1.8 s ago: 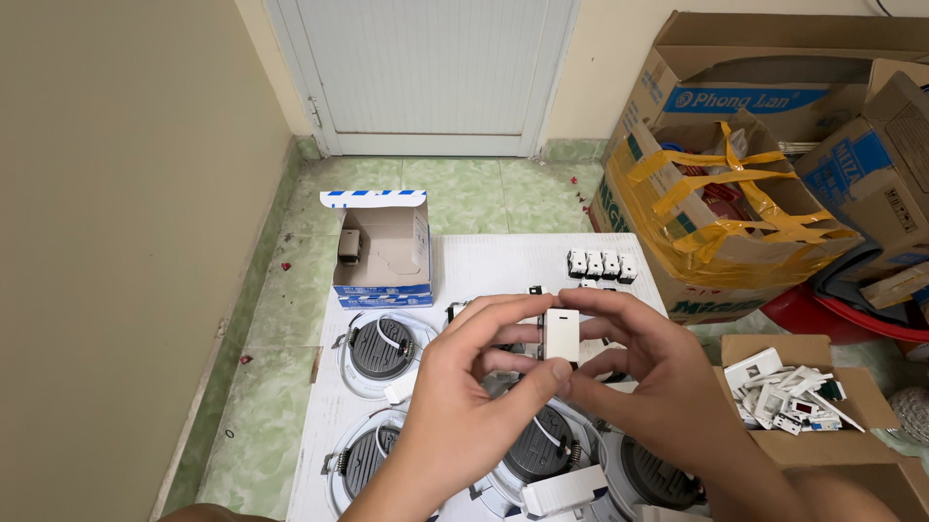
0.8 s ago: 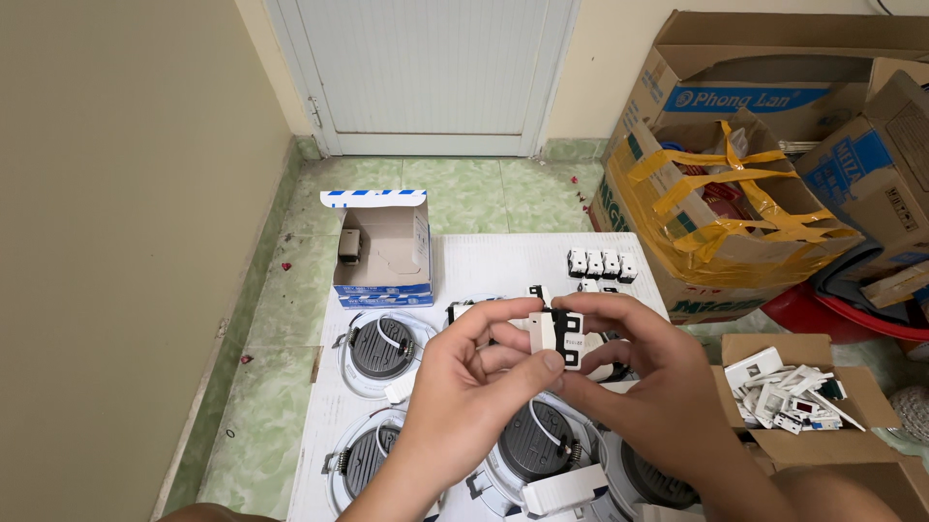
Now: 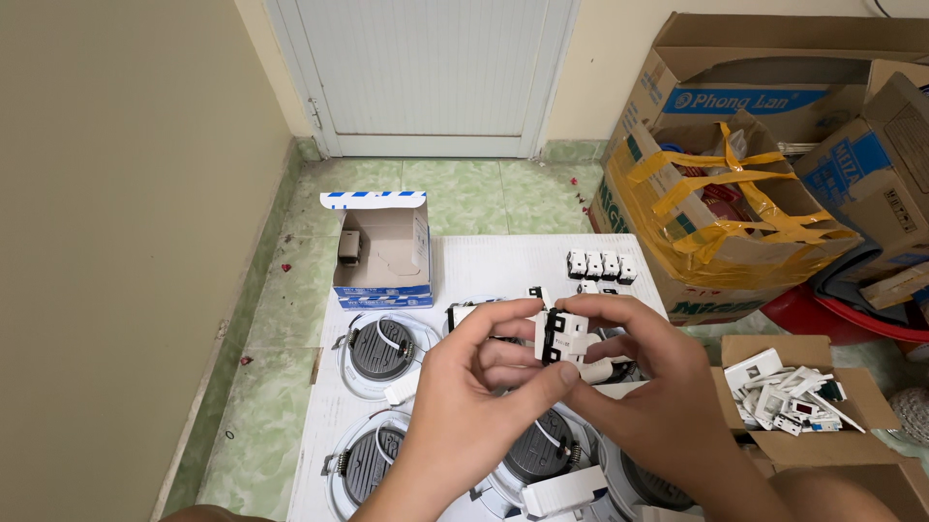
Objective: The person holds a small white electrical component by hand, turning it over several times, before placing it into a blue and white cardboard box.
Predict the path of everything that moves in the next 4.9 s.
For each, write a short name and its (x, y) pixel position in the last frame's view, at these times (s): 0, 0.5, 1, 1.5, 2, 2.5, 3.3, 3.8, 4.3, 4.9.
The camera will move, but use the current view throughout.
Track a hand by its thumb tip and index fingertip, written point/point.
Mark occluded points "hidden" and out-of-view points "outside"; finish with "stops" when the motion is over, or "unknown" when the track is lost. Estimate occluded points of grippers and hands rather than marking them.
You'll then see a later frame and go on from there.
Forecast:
white and black switch module: (562, 336) (561, 337) (552, 337) (559, 341) (567, 344) (556, 352) (553, 351) (545, 357) (550, 348) (412, 309)
left hand: (569, 371)/(544, 308) (562, 364)/(549, 311) (558, 362)/(540, 313) (554, 361)/(546, 318) (549, 357)/(547, 335) (540, 344)/(546, 343) (551, 371)/(541, 348) (534, 333)/(542, 343) (547, 374)/(542, 341) (337, 299)/(331, 300)
right hand: (564, 370)/(567, 310) (556, 373)/(566, 312) (553, 371)/(559, 307) (549, 376)/(558, 314) (558, 384)/(569, 316) (547, 384)/(555, 320) (548, 379)/(550, 320) (541, 391)/(542, 327) (544, 386)/(552, 321) (417, 347)/(403, 296)

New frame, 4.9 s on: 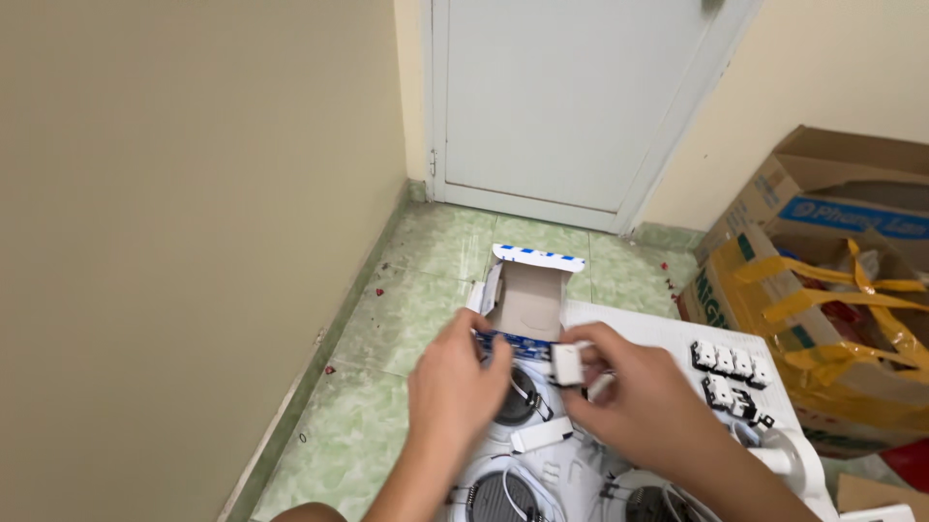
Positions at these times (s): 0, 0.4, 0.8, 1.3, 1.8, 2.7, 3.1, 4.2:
white and black switch module: (566, 364) (513, 298) stops
white and black switch module: (658, 378) (658, 378) (658, 378) (662, 378) (666, 378) (712, 428) (702, 411) (712, 438)
left hand: (499, 339)/(488, 338) (490, 326)/(473, 291) (485, 325)/(484, 300) (489, 327)/(481, 297) (523, 350)/(504, 335) (738, 468)/(717, 398) (707, 444)/(685, 384) (733, 472)/(730, 413)
right hand: (566, 401)/(556, 349) (518, 322)/(524, 292) (516, 312)/(522, 283) (543, 306)/(556, 305) (687, 411)/(661, 365) (733, 425)/(719, 446) (728, 448)/(707, 407) (741, 453)/(711, 428)

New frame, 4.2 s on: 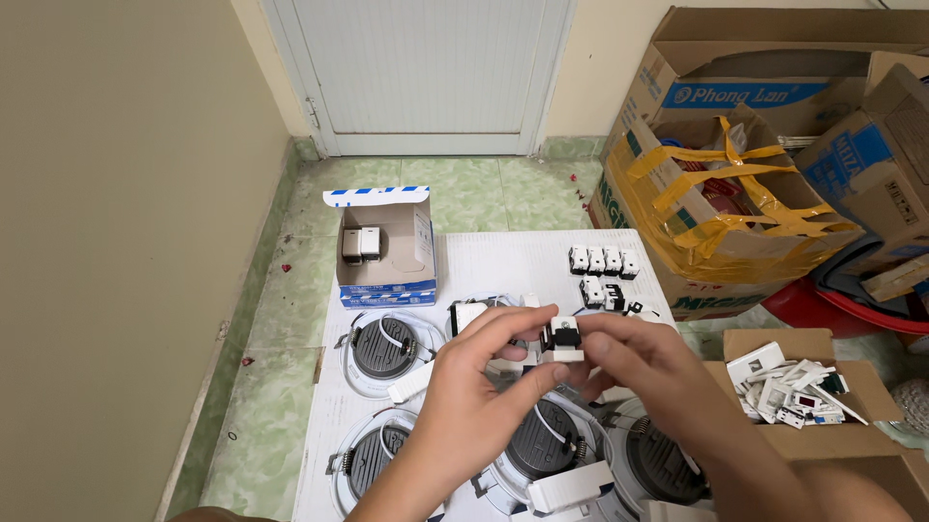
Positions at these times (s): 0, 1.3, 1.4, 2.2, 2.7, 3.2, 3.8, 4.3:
left hand: (566, 369)/(561, 311) (568, 382)/(560, 310) (569, 378)/(560, 308) (560, 364)/(557, 315) (552, 369)/(553, 299) (566, 375)/(561, 310) (566, 370)/(546, 311) (551, 365)/(543, 313)
right hand: (594, 343)/(574, 326) (576, 357)/(561, 322) (575, 360)/(566, 320) (583, 359)/(561, 320) (572, 373)/(564, 318) (563, 383)/(560, 313) (558, 373)/(555, 315) (554, 380)/(562, 313)

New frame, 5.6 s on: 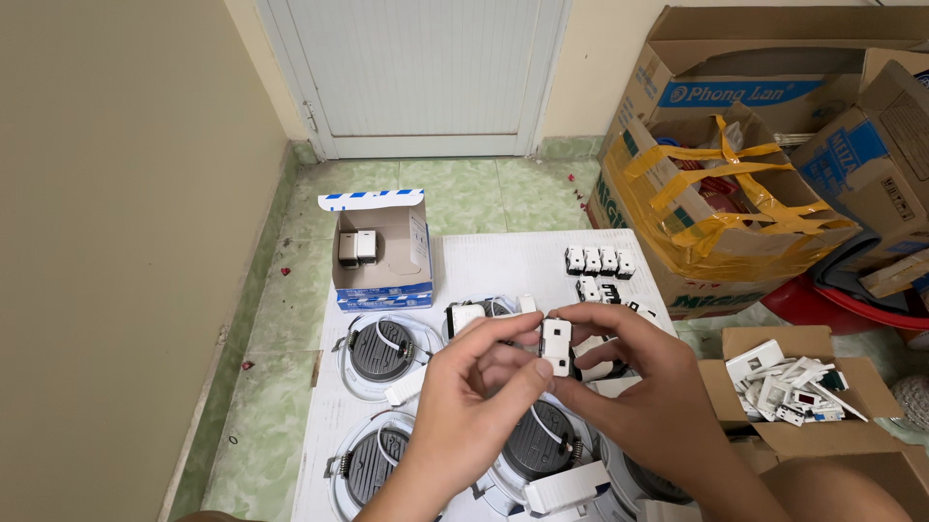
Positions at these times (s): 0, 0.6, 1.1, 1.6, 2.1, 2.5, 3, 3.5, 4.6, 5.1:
white and black switch module: (556, 347) (551, 344) (553, 347) (558, 349) (541, 363) (547, 354) (542, 362) (543, 357) (391, 245) (375, 245)
left hand: (548, 366)/(543, 319) (548, 368)/(535, 320) (541, 362)/(530, 333) (534, 360)/(540, 340) (530, 345)/(540, 348) (547, 374)/(540, 344) (530, 343)/(542, 342) (544, 380)/(537, 346) (341, 285)/(335, 257) (339, 283)/(339, 259)
right hand: (550, 373)/(555, 318) (553, 377)/(555, 310) (548, 384)/(554, 317) (548, 385)/(559, 320) (543, 395)/(534, 332) (541, 389)/(542, 324) (539, 394)/(537, 329) (539, 395)/(540, 331) (404, 262)/(408, 237) (389, 261)/(397, 242)

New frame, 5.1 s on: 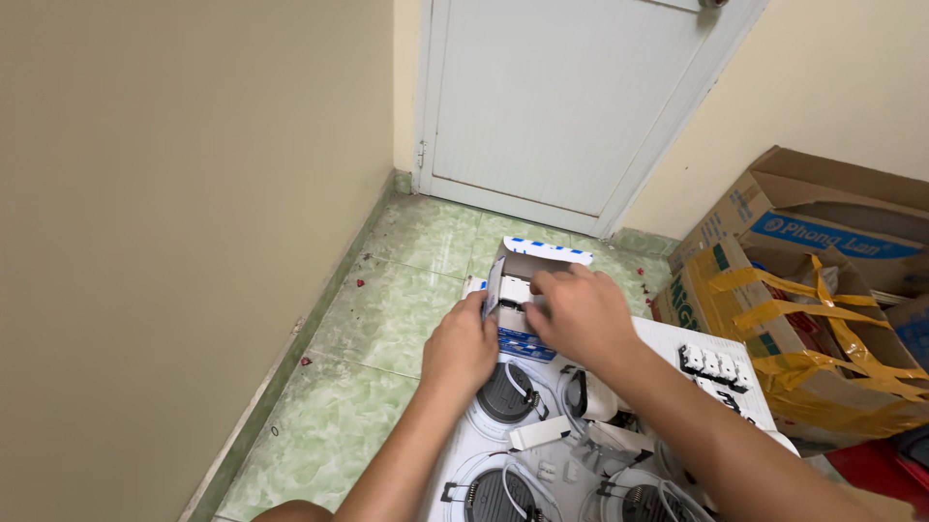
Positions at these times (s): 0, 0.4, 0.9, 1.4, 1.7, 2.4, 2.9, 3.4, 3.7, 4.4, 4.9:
white and black switch module: (691, 358) (691, 358) (689, 351) (720, 438) (728, 433) (730, 433) (729, 440) (739, 440) stops
left hand: (488, 318)/(485, 295) (499, 332)/(467, 292) (592, 380)/(575, 383) (750, 471)/(756, 402) (752, 474)/(747, 386) (758, 470)/(753, 402) (749, 472)/(763, 416) (777, 484)/(746, 406) (753, 482)/(751, 416) (765, 470)/(742, 404) (764, 476)/(763, 423)
right hand: (532, 310)/(540, 295) (679, 317)/(676, 313) (681, 362)/(676, 340) (717, 398)/(687, 424) (740, 462)/(710, 409) (723, 473)/(721, 407) (738, 451)/(707, 450) (734, 476)/(727, 414) (735, 480)/(725, 412) (731, 475)/(726, 422) (746, 475)/(711, 416)

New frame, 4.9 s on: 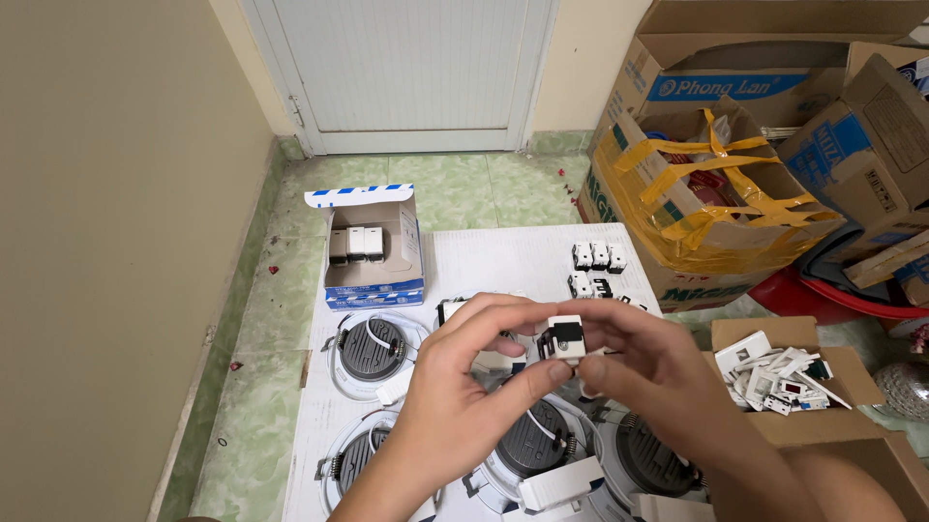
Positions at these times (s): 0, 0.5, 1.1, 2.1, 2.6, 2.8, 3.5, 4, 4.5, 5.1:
white and black switch module: (562, 338) (566, 333) (564, 341) (559, 339) (555, 335) (554, 335) (549, 338) (561, 345) (569, 346) (551, 357)
left hand: (563, 369)/(560, 313) (568, 372)/(565, 307) (573, 378)/(568, 306) (551, 359)/(542, 306) (562, 365)/(533, 305) (553, 359)/(533, 311) (557, 362)/(539, 316) (552, 366)/(548, 321) (544, 363)/(549, 344) (532, 332)/(542, 350)
right hand: (581, 363)/(554, 312) (579, 367)/(568, 314) (558, 382)/(561, 306) (549, 379)/(566, 314) (557, 372)/(558, 309) (549, 378)/(561, 307) (549, 369)/(552, 313) (547, 395)/(557, 313) (554, 395)/(564, 318) (538, 394)/(543, 323)

